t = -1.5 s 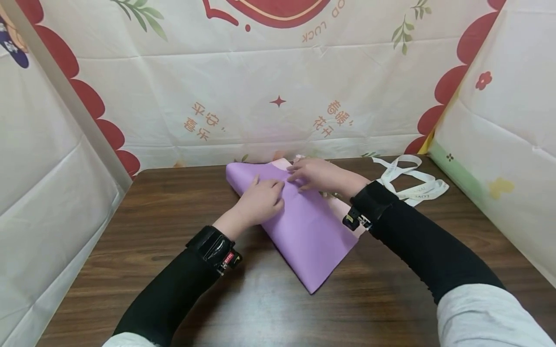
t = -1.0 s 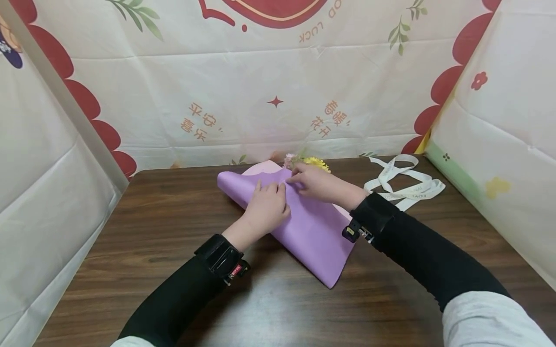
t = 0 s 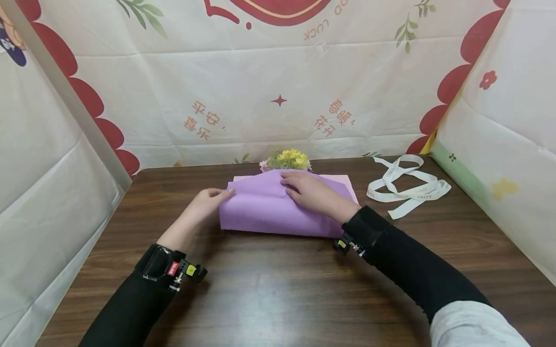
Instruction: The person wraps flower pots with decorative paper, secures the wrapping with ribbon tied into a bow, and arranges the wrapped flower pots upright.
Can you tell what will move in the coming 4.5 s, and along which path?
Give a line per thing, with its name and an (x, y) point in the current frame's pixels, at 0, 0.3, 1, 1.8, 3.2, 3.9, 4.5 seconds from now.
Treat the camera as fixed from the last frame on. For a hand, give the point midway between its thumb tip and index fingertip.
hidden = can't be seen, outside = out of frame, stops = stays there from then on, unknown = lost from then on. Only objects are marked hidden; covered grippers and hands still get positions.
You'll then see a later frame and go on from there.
left hand: (239, 190) (242, 206) (243, 205) (236, 201) (260, 183) (298, 185) (287, 185)

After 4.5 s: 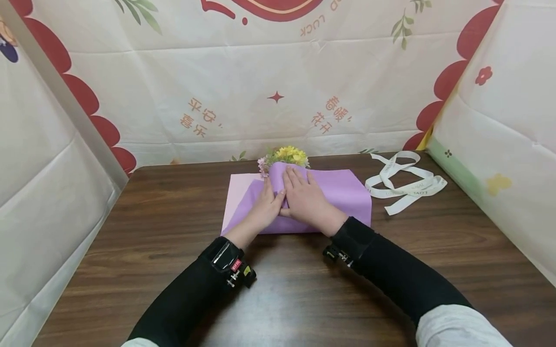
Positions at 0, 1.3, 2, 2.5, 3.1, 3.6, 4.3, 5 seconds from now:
left hand: (284, 182) (283, 177) (289, 177) (291, 178) (287, 177) (266, 178) (235, 195) (245, 194)
right hand: (288, 192) (297, 185) (310, 177) (314, 179) (289, 181) (283, 191) stops

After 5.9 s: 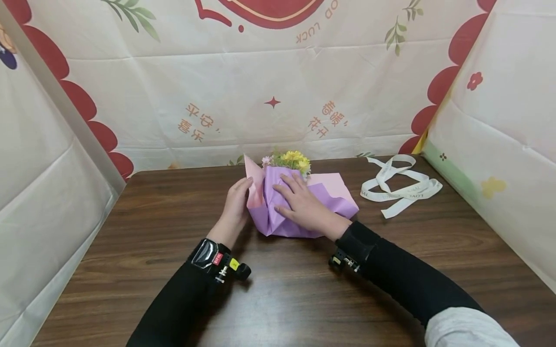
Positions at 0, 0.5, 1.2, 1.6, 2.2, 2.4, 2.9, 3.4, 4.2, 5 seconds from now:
left hand: (263, 181) (274, 176) (279, 174) (285, 171) (277, 163) (277, 161) (285, 165) (291, 167) (294, 168) (288, 168)
right hand: (283, 197) (284, 197) (288, 197) (290, 194) (285, 196) (286, 196) (291, 194) (303, 180) (304, 218) (300, 186)

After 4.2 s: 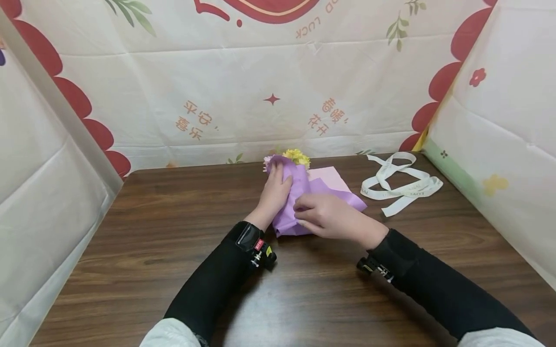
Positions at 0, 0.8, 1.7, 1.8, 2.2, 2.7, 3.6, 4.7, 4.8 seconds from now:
purple and pink wrapping paper: (304, 198) (307, 203) (306, 202) (306, 201) (303, 200) (302, 200) (297, 210) (302, 212) (302, 212)
pot of yellow and pink flowers: (290, 160) (289, 160) (290, 160) (290, 161) (290, 160) (288, 160) (289, 168) (281, 168) (281, 168)
left hand: (294, 167) (287, 167) (281, 159) (281, 158) (280, 153) (277, 170) (275, 176) (289, 183) (289, 183)
right hand: (305, 217) (301, 185) (299, 188) (299, 188) (298, 188) (298, 188) (291, 197) (323, 184) (322, 189)

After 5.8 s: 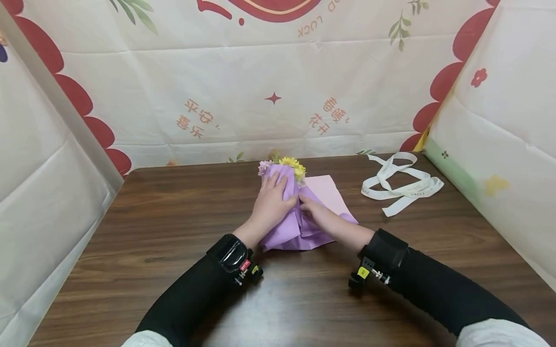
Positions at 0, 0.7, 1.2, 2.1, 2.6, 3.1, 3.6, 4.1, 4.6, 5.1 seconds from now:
purple and pink wrapping paper: (302, 211) (303, 210) (297, 209) (292, 211) stops
pot of yellow and pink flowers: (286, 168) (288, 167) (289, 168) (283, 170) (274, 170) (280, 171) (276, 171) stops
left hand: (300, 185) (297, 181) (286, 195) (290, 188) (289, 192) (298, 196) (291, 194) (292, 199) stops
right hand: (304, 198) (302, 196) (297, 197) (291, 199) (294, 211) (299, 223) (319, 226) (338, 207) (342, 206) (323, 190)

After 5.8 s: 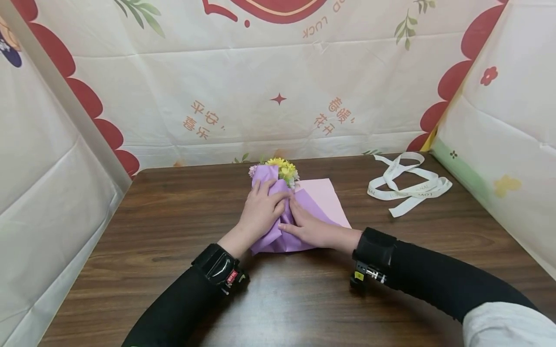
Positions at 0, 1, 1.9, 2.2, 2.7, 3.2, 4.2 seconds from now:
right hand: (293, 208) (294, 212) (334, 200) (335, 202) (336, 199) (344, 190) (342, 199)

